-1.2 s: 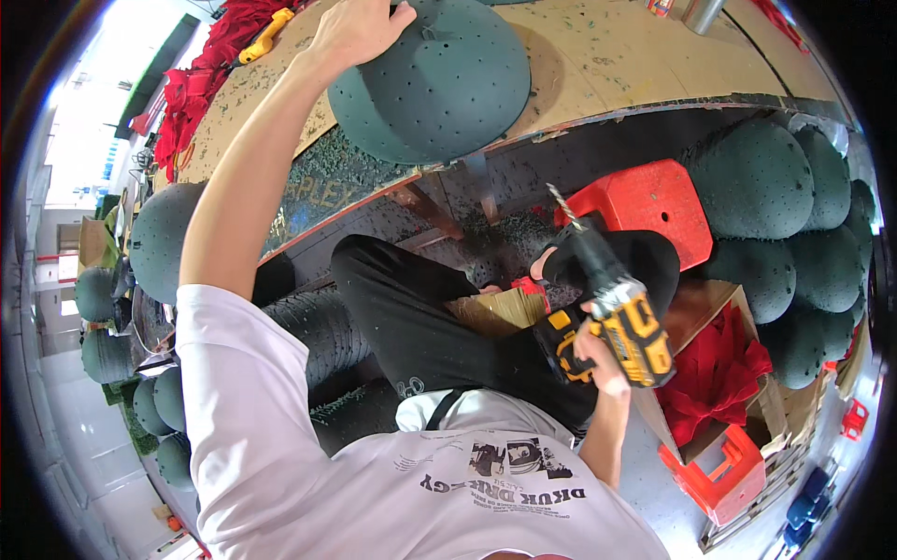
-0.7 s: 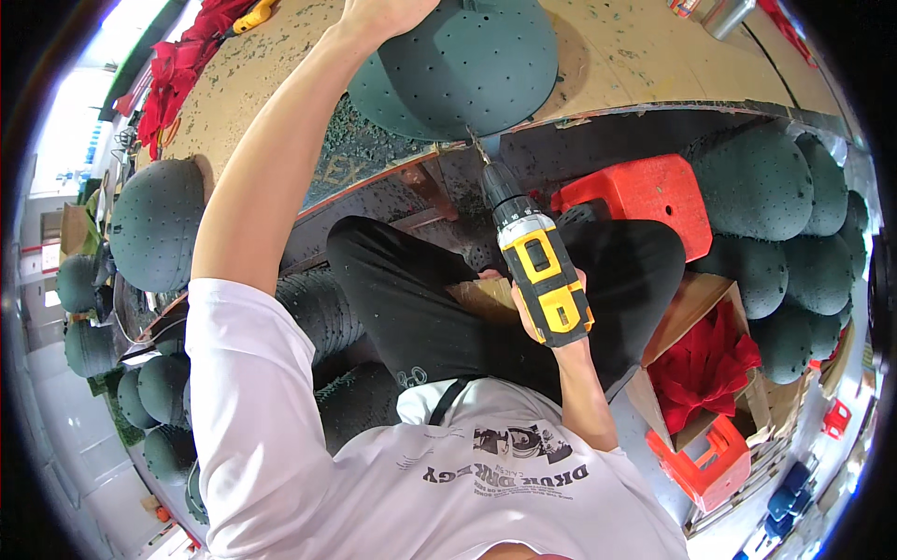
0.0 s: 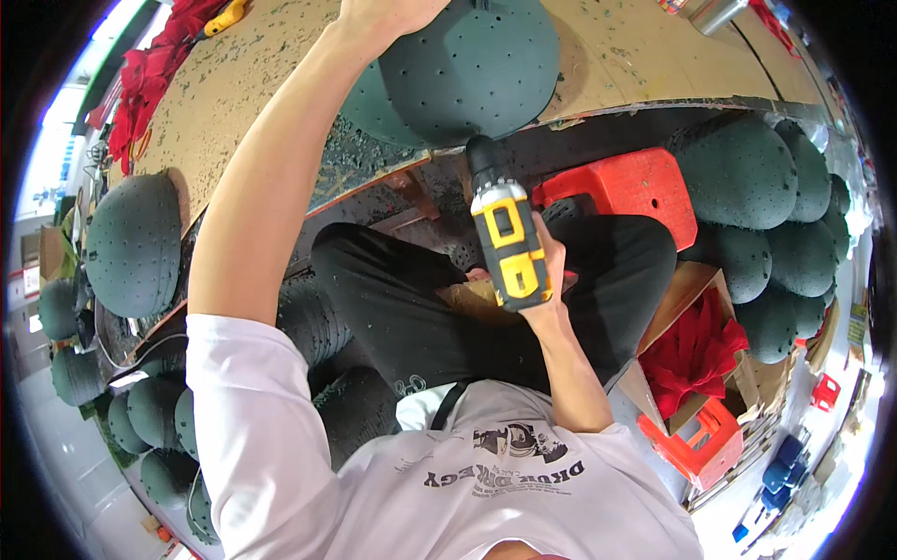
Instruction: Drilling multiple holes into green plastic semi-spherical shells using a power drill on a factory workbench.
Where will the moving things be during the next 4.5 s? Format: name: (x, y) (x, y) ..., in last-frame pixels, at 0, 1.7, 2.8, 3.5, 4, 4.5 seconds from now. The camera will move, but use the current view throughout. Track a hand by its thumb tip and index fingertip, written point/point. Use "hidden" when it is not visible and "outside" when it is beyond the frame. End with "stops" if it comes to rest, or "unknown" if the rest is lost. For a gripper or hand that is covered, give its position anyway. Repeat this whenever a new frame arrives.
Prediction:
yellow and black cordless drill: (507, 235) (634, 230) (613, 177) (669, 316) (629, 308) (595, 296)
perforated green plastic dome shell: (453, 67) (434, 58) (441, 54) (453, 53) (442, 30) (444, 47)
right hand: (473, 266)/(497, 226) (592, 275)/(590, 239) (595, 243)/(605, 191) (633, 324)/(653, 294) (598, 320)/(612, 295) (560, 312)/(571, 293)

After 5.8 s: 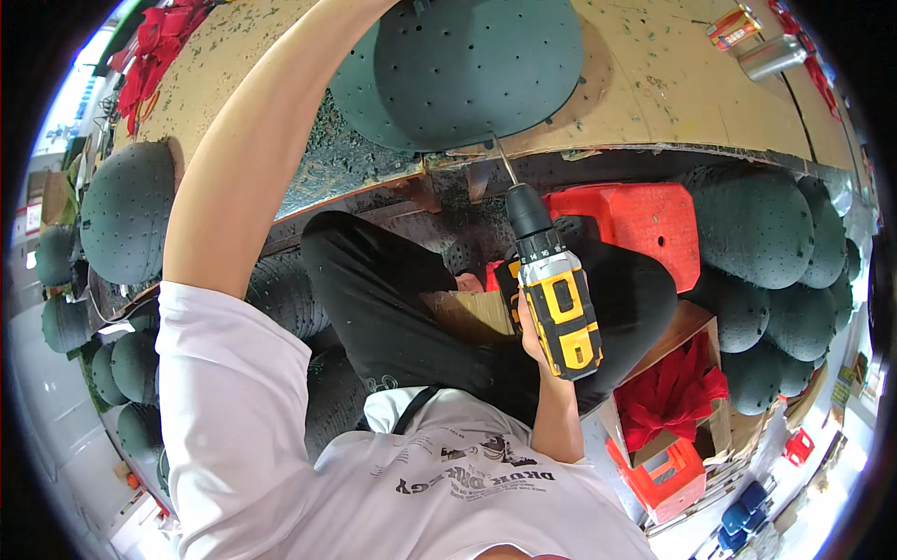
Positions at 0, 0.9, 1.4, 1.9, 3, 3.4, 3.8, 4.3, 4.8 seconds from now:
yellow and black cordless drill: (555, 298) (547, 280) (632, 317) (649, 269) (638, 173) (697, 382) (637, 377) (641, 355) (645, 359)
perforated green plastic dome shell: (458, 64) (459, 60) (462, 59) (465, 57) (462, 56) (467, 54) (472, 62) (487, 59) (452, 47)
left hand: outside outside outside outside outside outside (501, 79)/(517, 42) (477, 69)/(490, 56) outside
right hand: (520, 294)/(544, 267) (514, 282)/(543, 250) (592, 319)/(594, 290) (584, 293)/(589, 268) (575, 219)/(589, 175) (633, 388)/(652, 358) (604, 385)/(619, 356) (617, 366)/(624, 341) (620, 375)/(621, 340)

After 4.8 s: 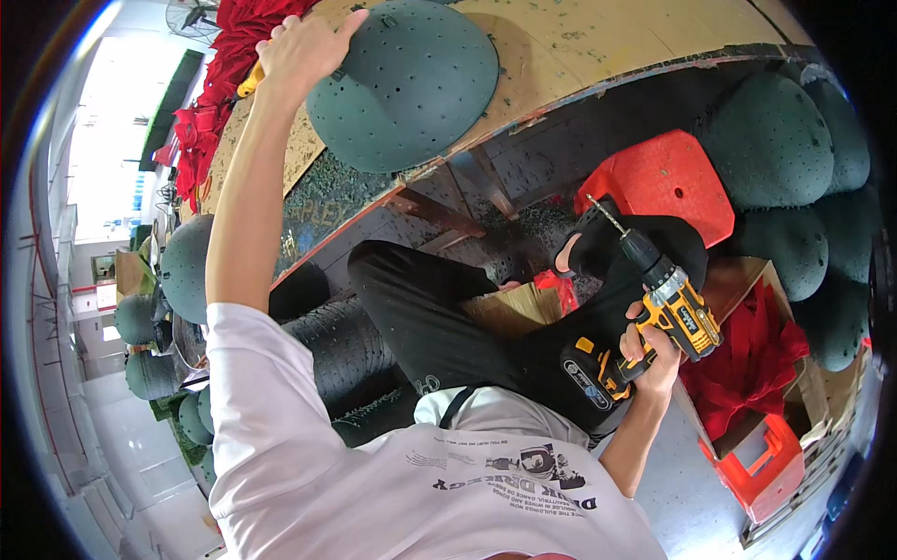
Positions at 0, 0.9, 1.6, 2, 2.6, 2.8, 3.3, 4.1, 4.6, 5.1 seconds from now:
yellow and black cordless drill: (673, 308) (669, 323) (645, 298) (652, 304) (646, 280) (636, 293) (643, 287) (629, 299) (633, 282) (629, 289)
perforated green plastic dome shell: (402, 85) (402, 77) (397, 58) (401, 54) (405, 52) (401, 51) (404, 53) (408, 46) (416, 44) (421, 40)
left hand: (352, 16)/(318, 26) (365, 13)/(338, 25) outside outside outside outside outside outside outside outside
right hand: (648, 331)/(643, 295) (634, 339)/(627, 311) (594, 326)/(595, 282) (599, 321)/(597, 287) (598, 299)/(601, 262) (588, 314)/(595, 266) (592, 308)/(598, 257) (576, 313)/(573, 298) (581, 307)/(574, 297) (584, 296)/(572, 281)

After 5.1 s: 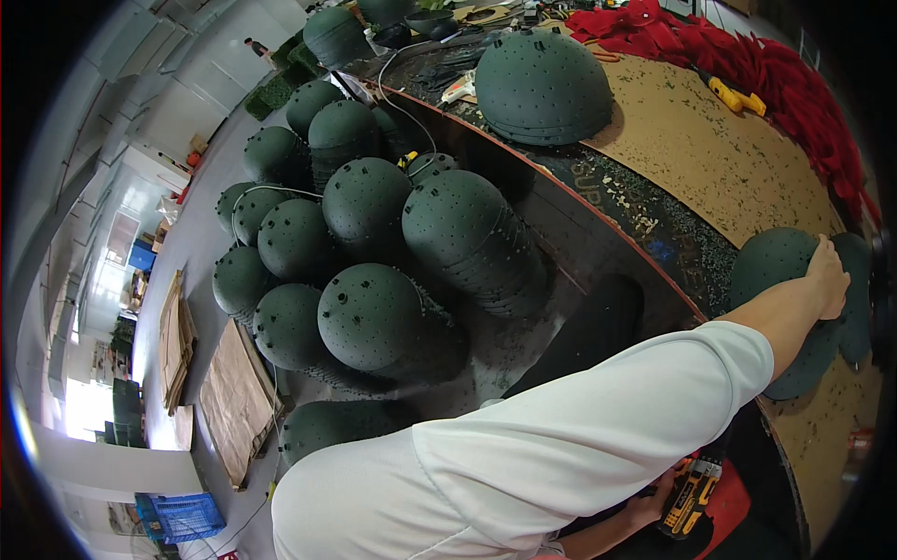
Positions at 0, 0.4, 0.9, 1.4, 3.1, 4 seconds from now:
yellow and black cordless drill: (691, 493) (690, 489) (689, 491) (687, 496) hidden (677, 444)
perforated green plastic dome shell: (788, 312) (787, 312) (788, 312) (787, 310) (789, 310) (755, 306)
left hand: (837, 299)/(841, 275) (837, 300)/(843, 275) (835, 308)/(842, 275) (840, 308)/(846, 272) (839, 306)/(846, 270) (808, 266)/(806, 249)
right hand: (678, 472)/(682, 461) (713, 441)/(718, 425) (829, 252)/(834, 261) (827, 248)/(831, 255) unknown

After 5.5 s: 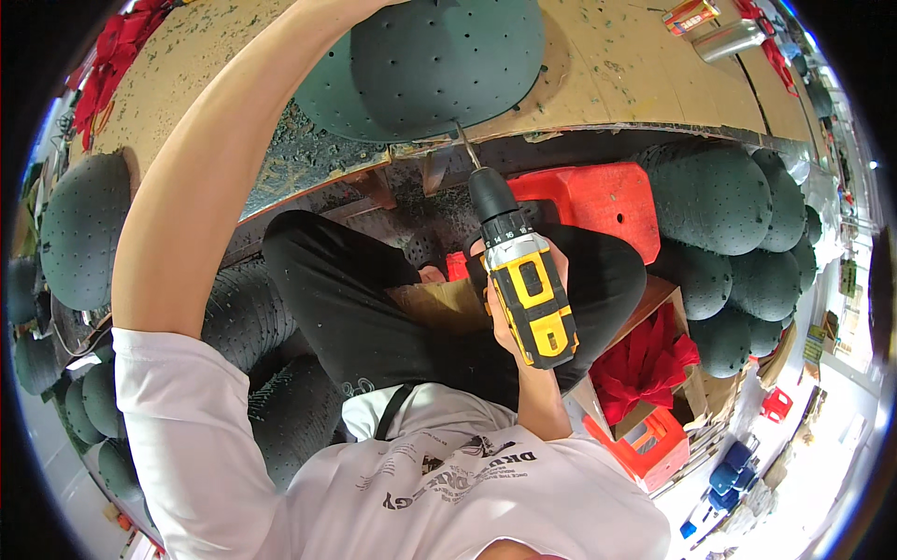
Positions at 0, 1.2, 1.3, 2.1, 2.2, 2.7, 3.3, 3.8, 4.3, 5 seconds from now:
yellow and black cordless drill: (524, 286) (614, 258) (617, 255) (669, 233) (670, 225) (567, 126) (635, 298) (624, 305) stops
perforated green plastic dome shell: (423, 62) (415, 45) (415, 44) (398, 44) (397, 44) (403, 35) (438, 45) (467, 45) (413, 36) (441, 46)
left hand: outside outside outside outside outside outside (459, 44)/(493, 0) (411, 113)/(415, 109) outside outside
right hand: (476, 279)/(533, 234) (550, 284)/(570, 250) (547, 278)/(564, 246) (597, 276)/(588, 233) (608, 265)/(607, 226) (532, 181)/(552, 115) (622, 323)/(611, 273) (613, 326)/(599, 278) (612, 331)/(603, 283) (609, 331)/(605, 283)

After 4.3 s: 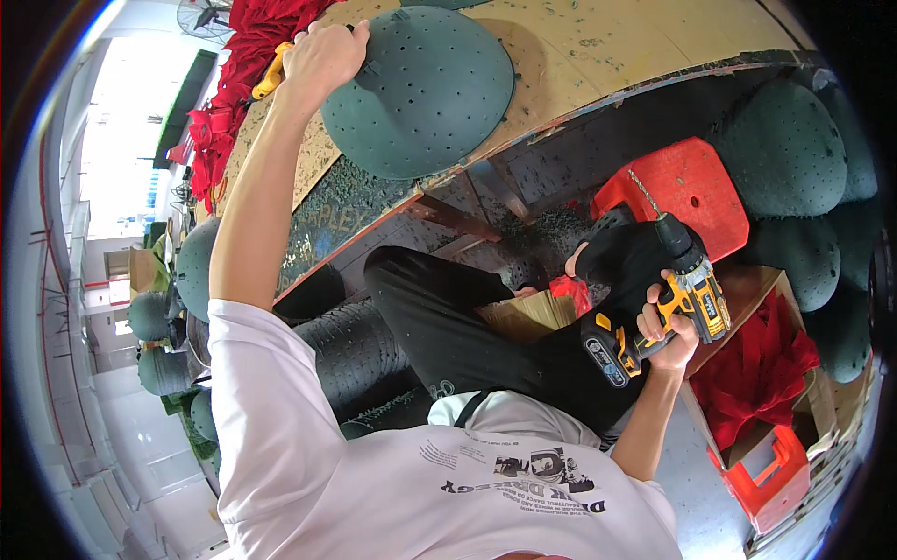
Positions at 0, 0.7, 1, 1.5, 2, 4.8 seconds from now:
yellow and black cordless drill: (692, 294) (691, 292) (690, 292) (738, 190) outside outside
left hand: (368, 27)/(334, 38) (369, 18)/(351, 32) (381, 22)/(358, 32) (385, 195)/(405, 198) (438, 189)/(452, 183) unknown
right hand: (677, 321)/(664, 270) (675, 322)/(666, 269) (674, 321)/(666, 268) (691, 193)/(683, 146) (596, 9)/(595, 4) (374, 15)/(424, 6)

